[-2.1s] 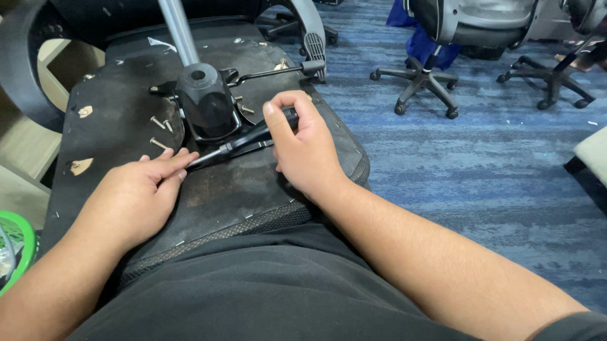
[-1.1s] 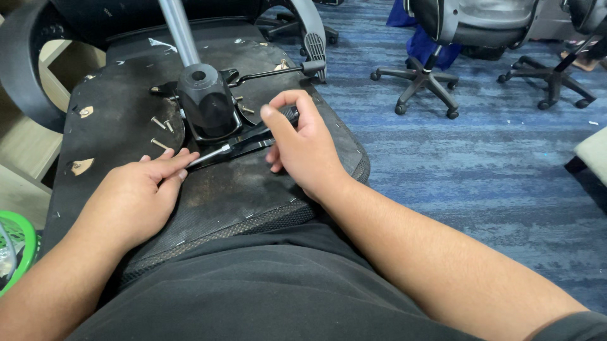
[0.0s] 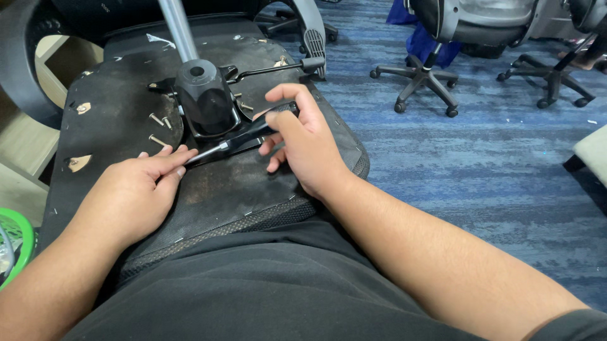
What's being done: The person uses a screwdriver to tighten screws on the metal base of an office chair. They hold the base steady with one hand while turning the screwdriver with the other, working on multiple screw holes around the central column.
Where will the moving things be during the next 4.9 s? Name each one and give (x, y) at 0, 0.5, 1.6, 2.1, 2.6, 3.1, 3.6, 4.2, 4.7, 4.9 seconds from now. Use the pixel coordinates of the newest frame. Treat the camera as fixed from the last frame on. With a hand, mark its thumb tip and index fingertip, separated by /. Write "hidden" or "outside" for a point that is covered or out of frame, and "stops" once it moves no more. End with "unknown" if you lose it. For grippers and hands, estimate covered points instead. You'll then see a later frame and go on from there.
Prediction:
right hand: (272, 117)/(271, 101) (267, 108)/(269, 107) (269, 107)/(272, 107) (270, 105)/(268, 110) (265, 111)/(269, 93) (266, 122)/(272, 95) (268, 109)/(268, 110) (266, 123)/(269, 90) (273, 124)/(274, 96) (263, 110)/(266, 102)

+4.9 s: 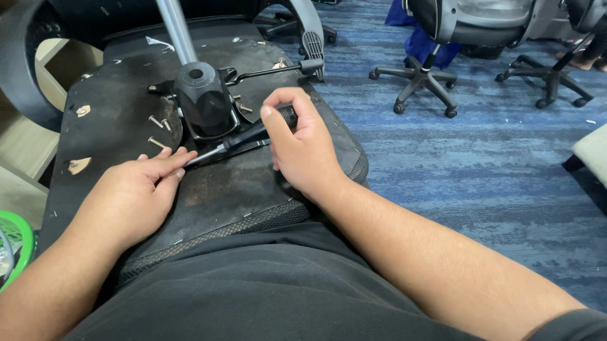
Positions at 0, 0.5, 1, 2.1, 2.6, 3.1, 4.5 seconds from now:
right hand: (261, 112)/(265, 104) (264, 114)/(268, 107) (267, 118)/(269, 103) (261, 136)/(265, 100) (267, 117)/(265, 110) (262, 116)/(263, 113) (263, 112)/(267, 107)

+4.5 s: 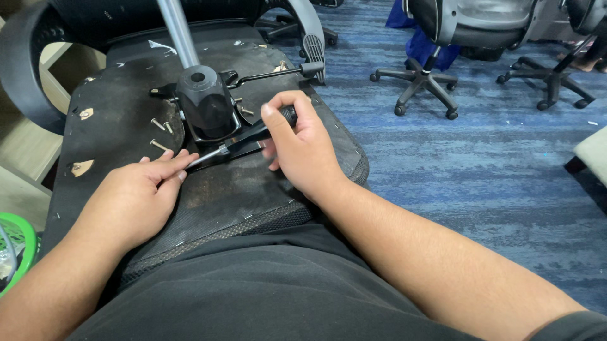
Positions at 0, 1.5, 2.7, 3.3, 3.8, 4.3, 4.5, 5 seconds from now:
right hand: (265, 113)/(269, 109) (272, 126)/(274, 101) (273, 127)/(272, 104) (266, 111)/(267, 108) (278, 126)/(277, 102) (270, 107)/(269, 108) (266, 119)/(270, 102) (271, 125)/(271, 105)

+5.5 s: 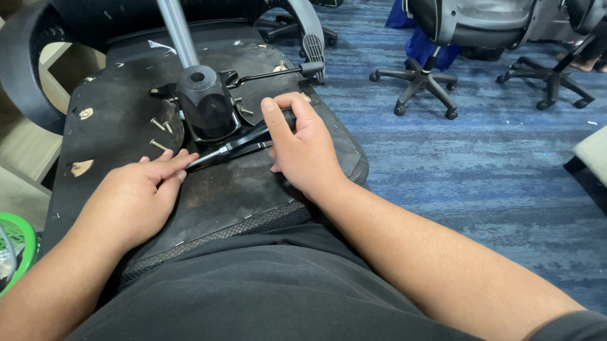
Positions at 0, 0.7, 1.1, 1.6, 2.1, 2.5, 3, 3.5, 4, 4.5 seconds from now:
black-handled screwdriver: (244, 140) (244, 139) (244, 140) (245, 142) (242, 136) (242, 136) (175, 122) (176, 114) (177, 117) (164, 111)
left hand: (181, 175)/(195, 159) (181, 176)/(196, 158) (181, 175)/(195, 158) (180, 174)/(195, 158) (180, 175)/(194, 157) (182, 170)/(183, 138) (276, 232)/(289, 213) (276, 209)/(278, 195) (284, 247)/(302, 232) (271, 227)/(306, 197)
right hand: (264, 110)/(265, 112) (267, 117)/(270, 104) (267, 111)/(267, 108) (266, 109)/(265, 106) (271, 130)/(272, 100) (271, 122)/(276, 101) (163, 85)/(172, 48) (140, 54)/(165, 40) (146, 50)/(169, 44) (142, 72)/(148, 41)

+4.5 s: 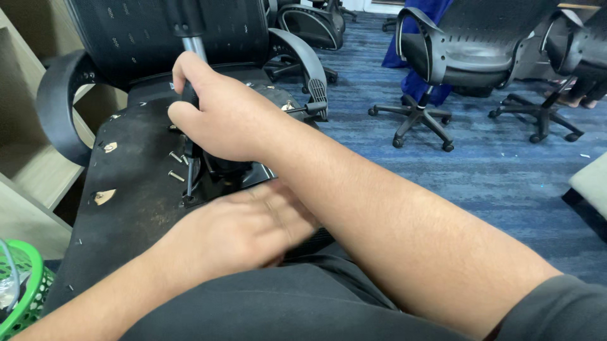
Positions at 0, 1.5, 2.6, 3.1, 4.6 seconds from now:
left hand: (284, 244)/(315, 217) (192, 195)/(193, 176) (195, 199)/(195, 180) stops
right hand: (176, 113)/(182, 88) (172, 119)/(168, 85) (164, 113)/(188, 101) (177, 113)/(191, 97) (185, 112)/(195, 96)

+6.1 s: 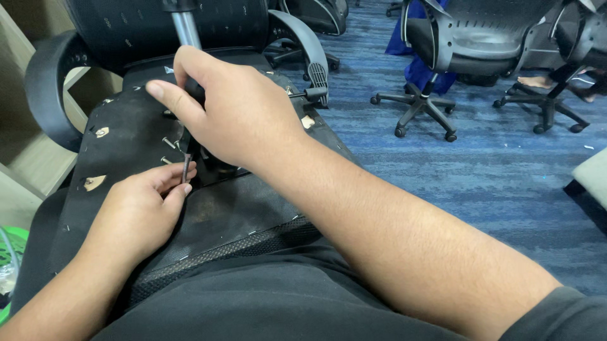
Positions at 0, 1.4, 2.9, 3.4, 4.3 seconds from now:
right hand: (161, 93)/(186, 85) (173, 98)/(179, 70) (177, 95)/(184, 71) (175, 117)/(160, 76) (183, 118)/(179, 86)

